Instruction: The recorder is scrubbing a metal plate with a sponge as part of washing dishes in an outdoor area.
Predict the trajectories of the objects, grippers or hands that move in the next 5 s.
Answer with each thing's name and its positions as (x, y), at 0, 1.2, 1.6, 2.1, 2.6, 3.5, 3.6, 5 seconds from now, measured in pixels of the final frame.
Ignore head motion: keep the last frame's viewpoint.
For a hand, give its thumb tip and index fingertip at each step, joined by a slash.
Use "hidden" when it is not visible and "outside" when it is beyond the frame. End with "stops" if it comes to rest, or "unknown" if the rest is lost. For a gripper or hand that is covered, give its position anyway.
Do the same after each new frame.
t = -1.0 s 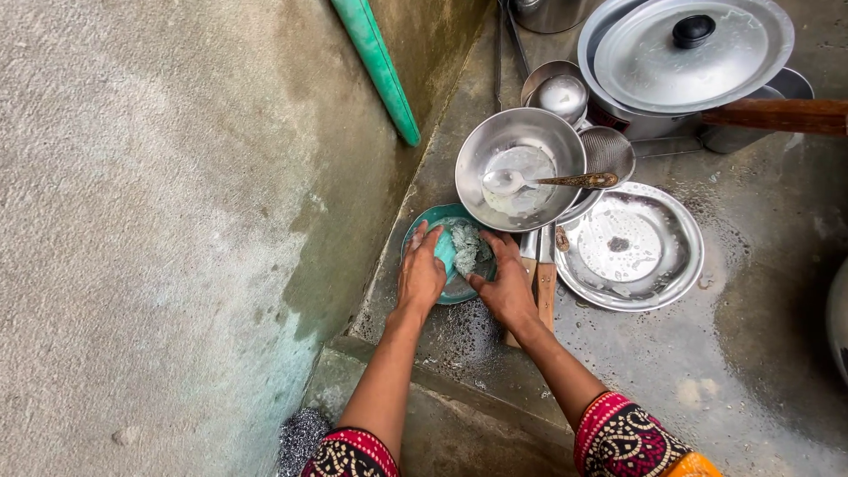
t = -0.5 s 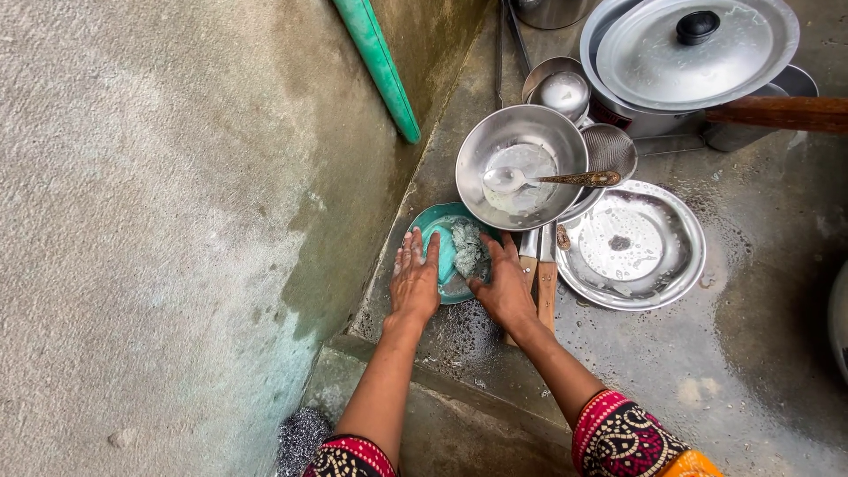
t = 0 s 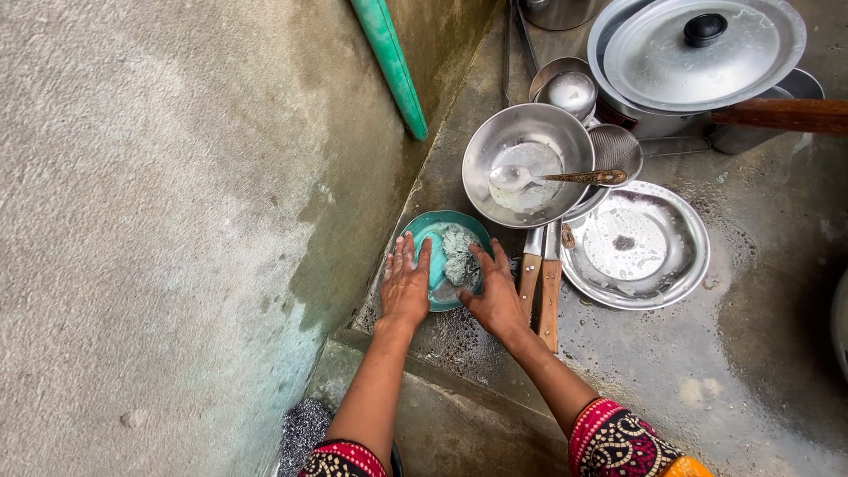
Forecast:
teal plastic bowl with soap and scrubber: (447, 260) (439, 272) (437, 274) (435, 279) (437, 293) stops
left hand: (406, 285)/(425, 237) (400, 303)/(424, 250) (397, 308)/(423, 253) (401, 308)/(424, 256) (433, 280)/(431, 228) (474, 231)/(479, 184) (483, 224)/(489, 176) (565, 116)/(584, 65)
right hand: (459, 298)/(474, 246) (445, 306)/(465, 257) (440, 313)/(462, 261) (441, 312)/(464, 258) (451, 301)/(471, 247) (486, 255)/(510, 194) (498, 243)/(525, 181) (590, 149)/(639, 55)

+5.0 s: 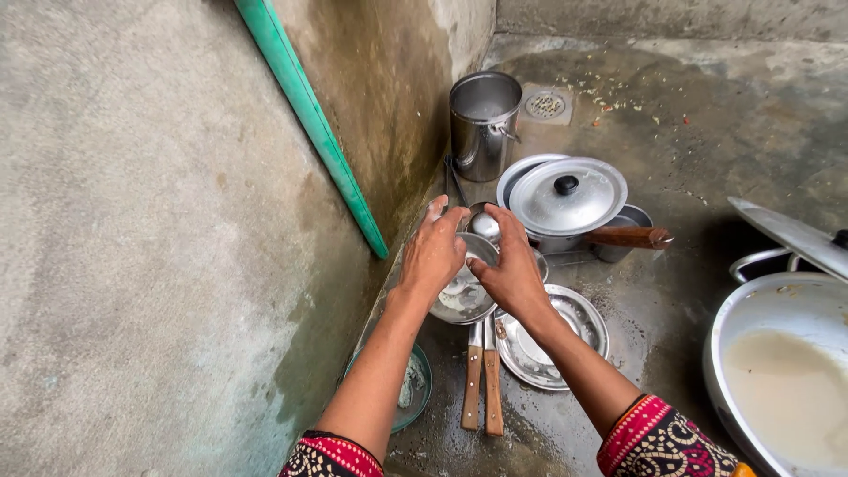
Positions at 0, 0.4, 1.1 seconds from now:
left hand: (455, 241)/(462, 210) (469, 215)/(477, 188) (494, 142)/(505, 122)
right hand: (470, 262)/(488, 206) (479, 239)/(497, 183) (510, 164)/(526, 112)

